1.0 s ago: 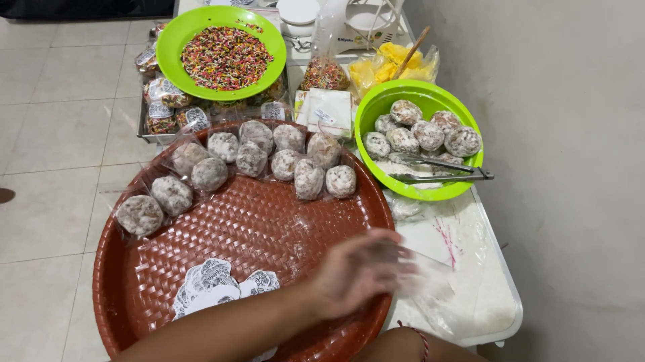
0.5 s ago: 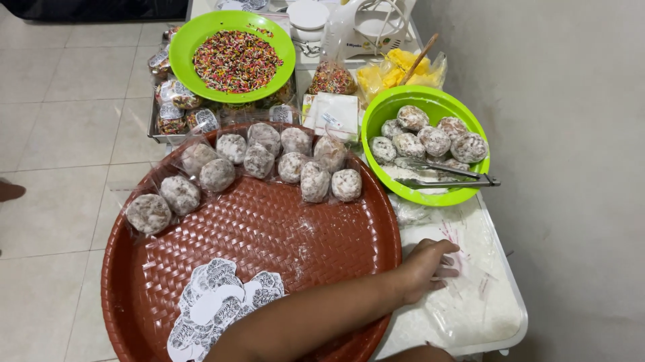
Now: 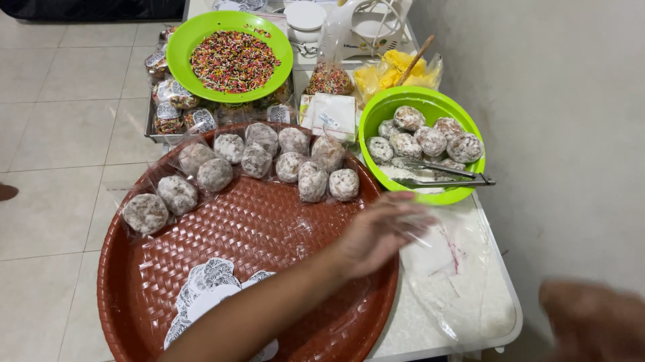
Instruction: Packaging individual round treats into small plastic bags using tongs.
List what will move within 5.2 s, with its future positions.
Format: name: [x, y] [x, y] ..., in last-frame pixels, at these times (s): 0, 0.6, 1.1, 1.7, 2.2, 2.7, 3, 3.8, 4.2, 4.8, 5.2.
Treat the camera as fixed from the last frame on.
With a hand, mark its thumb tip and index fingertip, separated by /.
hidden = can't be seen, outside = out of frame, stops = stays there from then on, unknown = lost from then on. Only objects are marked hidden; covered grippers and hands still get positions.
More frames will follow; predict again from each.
small clear plastic bag: [411, 223] [303, 204] [301, 207] [298, 207] [291, 206] stops
metal tongs: [445, 175] [437, 173] [433, 173] [466, 158] [455, 153] [456, 148] [454, 148] [462, 165] [445, 168] [460, 162] [438, 177]
round sugar-coated treat: [430, 141] [430, 141] [430, 141] [430, 141] [430, 141] [431, 136] [431, 138] [405, 173] stops
left hand: [408, 208]/[414, 198] [261, 184]/[308, 187] [253, 184]/[299, 192] [250, 184]/[296, 191] [244, 183]/[290, 189] stops
right hand: [575, 303]/[573, 308] [449, 187]/[455, 173] [440, 188]/[445, 171] [479, 181]/[485, 152] [465, 176]/[480, 160] [475, 161]/[491, 148] [469, 165]/[483, 154] [479, 176]/[481, 172] [464, 176]/[458, 170] [482, 165]/[481, 176] [455, 173]/[481, 186]

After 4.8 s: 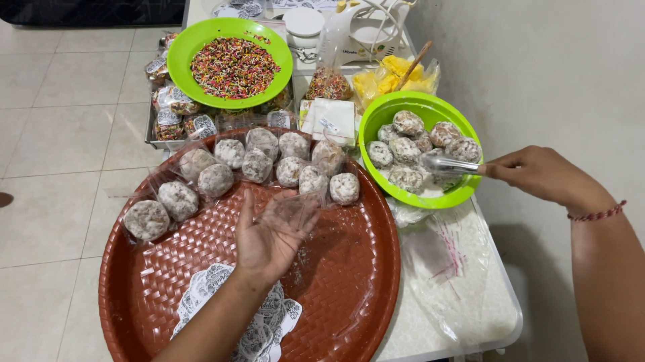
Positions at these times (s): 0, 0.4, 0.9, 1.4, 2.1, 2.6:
metal tongs: [459, 167] [437, 181] [440, 177] [447, 179] [429, 183] [437, 178]
round sugar-coated treat: [405, 179] [404, 177] [413, 180] [411, 179] [417, 178] [426, 172]
right hand: [479, 170]/[479, 180] [453, 178]/[479, 190] [454, 177]/[475, 186] [459, 180]/[483, 186] [440, 188]/[476, 200] [446, 187]/[481, 199]

